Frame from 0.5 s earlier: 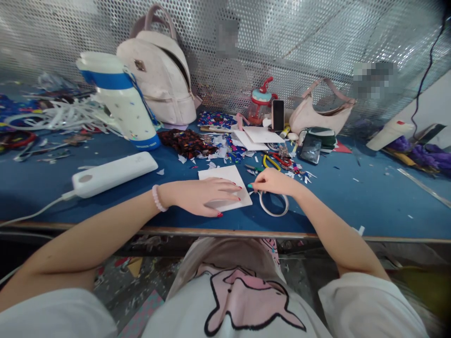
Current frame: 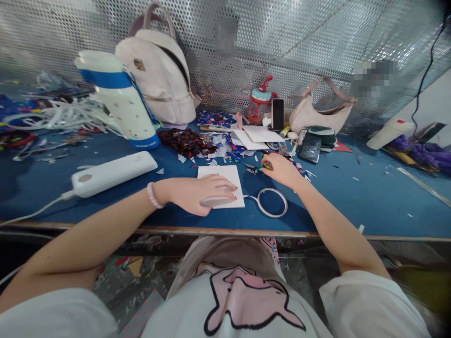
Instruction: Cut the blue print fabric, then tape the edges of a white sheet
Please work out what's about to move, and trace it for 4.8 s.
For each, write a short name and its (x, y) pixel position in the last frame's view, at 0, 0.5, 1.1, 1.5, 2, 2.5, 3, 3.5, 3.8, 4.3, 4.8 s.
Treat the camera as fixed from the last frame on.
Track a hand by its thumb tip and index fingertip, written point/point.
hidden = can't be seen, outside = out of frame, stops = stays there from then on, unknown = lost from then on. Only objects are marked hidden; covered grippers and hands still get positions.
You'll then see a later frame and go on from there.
small dark snips: (257, 169) (258, 165) (251, 175) (246, 191) (241, 189) (239, 190) (237, 189) (237, 187) (238, 173) (240, 176) (262, 163)
left hand: (211, 212)/(235, 202) (210, 208)/(234, 201) (209, 213)/(231, 202) (219, 207)/(229, 203) (227, 202)/(229, 202) (229, 205)/(235, 199) (225, 205)/(234, 199) (225, 204)/(233, 200) (227, 193)/(233, 187) (229, 182)/(226, 184) (227, 176)/(222, 182)
right hand: (262, 169)/(261, 167) (264, 165)/(261, 167) (249, 184)/(247, 187) (247, 187)/(246, 188) (242, 184)/(243, 188) (241, 179)/(243, 185) (237, 177)/(244, 182) (240, 175)/(244, 179) (244, 173)/(240, 176) (241, 178)/(241, 185) (258, 163)/(260, 168)

